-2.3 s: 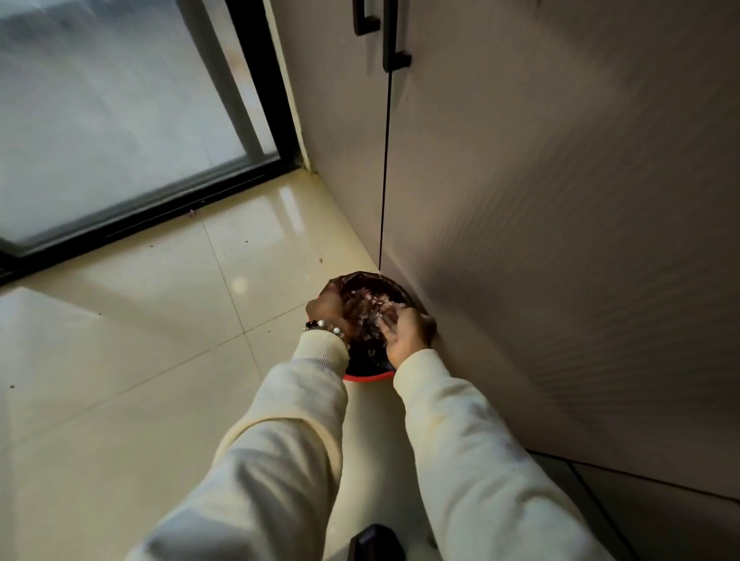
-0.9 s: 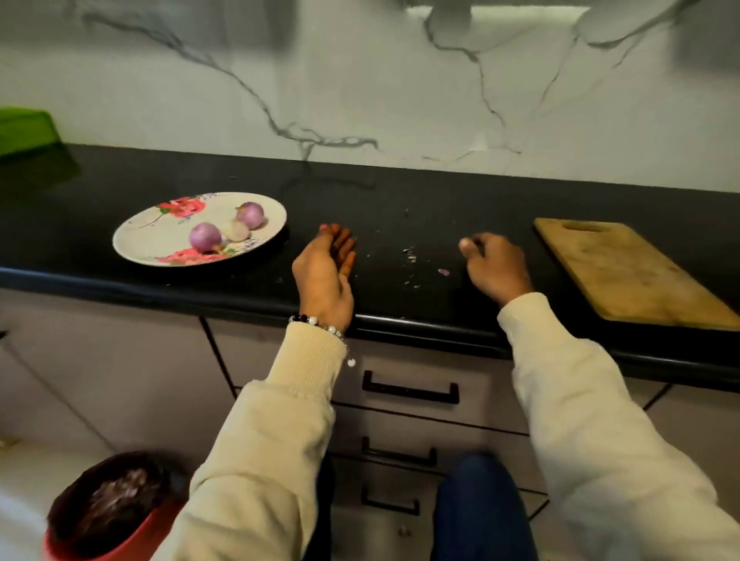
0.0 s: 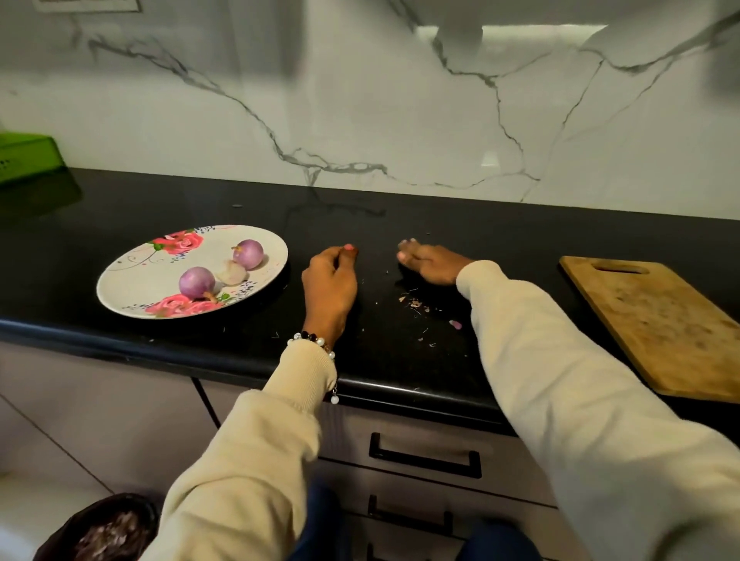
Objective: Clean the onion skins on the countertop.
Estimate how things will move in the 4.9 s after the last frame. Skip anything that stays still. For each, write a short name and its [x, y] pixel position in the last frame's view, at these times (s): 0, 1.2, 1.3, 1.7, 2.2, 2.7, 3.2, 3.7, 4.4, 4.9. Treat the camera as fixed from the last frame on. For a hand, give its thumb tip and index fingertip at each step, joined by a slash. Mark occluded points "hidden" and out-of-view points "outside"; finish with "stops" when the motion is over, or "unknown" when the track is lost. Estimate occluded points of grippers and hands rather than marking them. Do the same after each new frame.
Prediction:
small onion skin scraps: [416, 305] [414, 316] [417, 314] [406, 314] [399, 334] [396, 339] [381, 348] [371, 438] [375, 432] [356, 436]
left hand: [349, 243]/[360, 256] [367, 245]/[380, 265] [379, 250]/[387, 271] [338, 257]/[362, 264] [377, 264]/[392, 287] [304, 305]/[343, 308] [374, 406]/[432, 433] [367, 390]/[424, 417] [364, 389]/[414, 401] [356, 391]/[396, 392]
right hand: [399, 256]/[400, 247] [429, 287]/[409, 283] [451, 277]/[446, 272] [427, 283]/[428, 273] [469, 311]/[465, 300] [445, 312]/[441, 295] [398, 321]/[383, 304] [399, 351]/[371, 335] [375, 376]/[361, 341] [351, 416]/[325, 389]

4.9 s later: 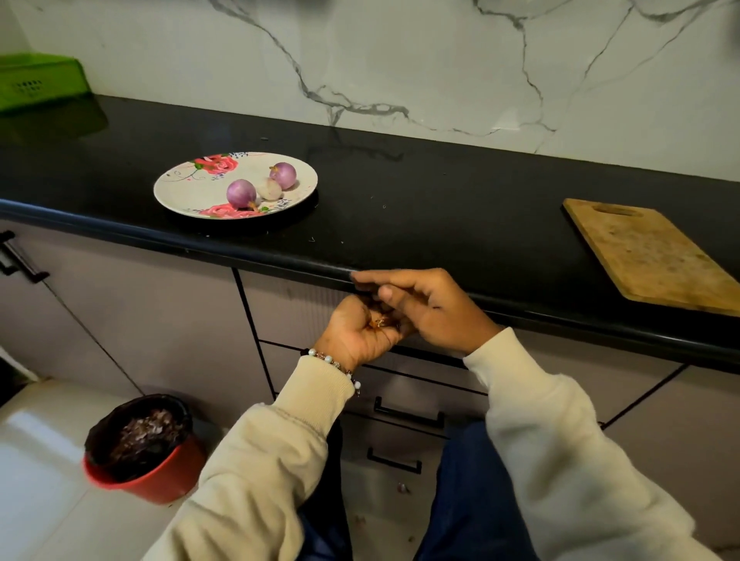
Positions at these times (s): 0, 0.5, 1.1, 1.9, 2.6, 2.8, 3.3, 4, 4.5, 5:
small onion skin scraps: [378, 320] [182, 364] hidden hidden hidden hidden hidden hidden hidden hidden
wooden cutting board: [654, 254] [654, 254] [654, 254] [654, 254] [654, 254] [654, 254] [654, 254] [641, 252] [614, 235] [487, 220]
left hand: [379, 288]/[412, 289] [161, 346]/[187, 322] [52, 390]/[109, 384] [70, 358]/[100, 356] [55, 347]/[59, 343] [31, 286]/[30, 270] [283, 166]/[300, 161] [594, 242]/[585, 231] [584, 217]/[597, 208] [463, 208]/[469, 198]
right hand: [381, 289]/[359, 273] [230, 307]/[212, 299] [119, 367]/[105, 385] [101, 364]/[113, 391] [82, 329]/[77, 339] [69, 270]/[59, 283] [383, 166]/[364, 167] [663, 259]/[699, 261] [646, 227]/[665, 234] [520, 189]/[515, 196]

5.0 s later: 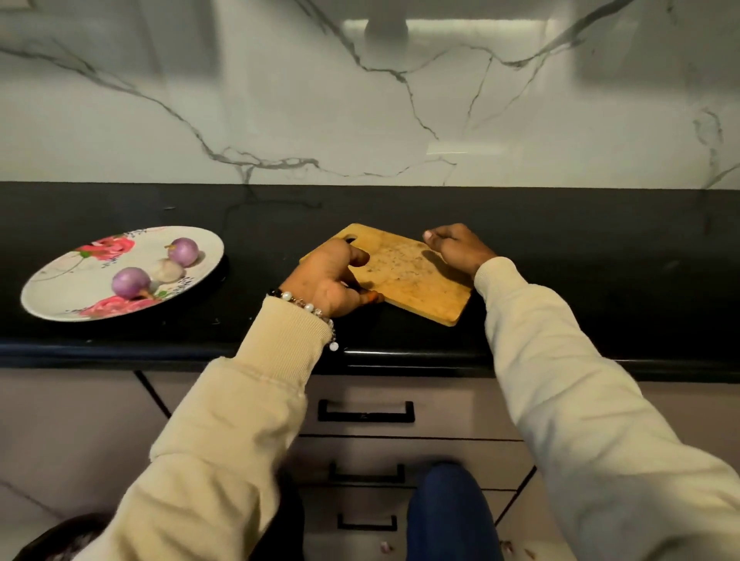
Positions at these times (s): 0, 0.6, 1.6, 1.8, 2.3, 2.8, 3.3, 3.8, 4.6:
wooden cutting board: [393, 272] [368, 274] [358, 268] [352, 269] stops
peeled red onion: [131, 283] [131, 283] [131, 283] [131, 283] [133, 283] [141, 239] [340, 245] stops
peeled red onion: [183, 251] [183, 251] [183, 251] [183, 251] [182, 251] [211, 231] [394, 243] [389, 255] [376, 257]
left hand: [368, 264]/[372, 252] [296, 256]/[293, 244] [278, 267]/[272, 252] [241, 256]/[247, 243] [134, 297]/[142, 259] [159, 249]/[129, 225] [358, 256]/[340, 235] [364, 265]/[338, 233] [95, 257]/[107, 252]
right hand: [423, 232]/[423, 237] [433, 265]/[444, 253] [434, 262]/[437, 239] [381, 247]/[367, 240] [184, 252]/[171, 232] [208, 246]/[207, 218] [383, 262]/[390, 228] [382, 275]/[390, 231] [165, 284]/[147, 263]

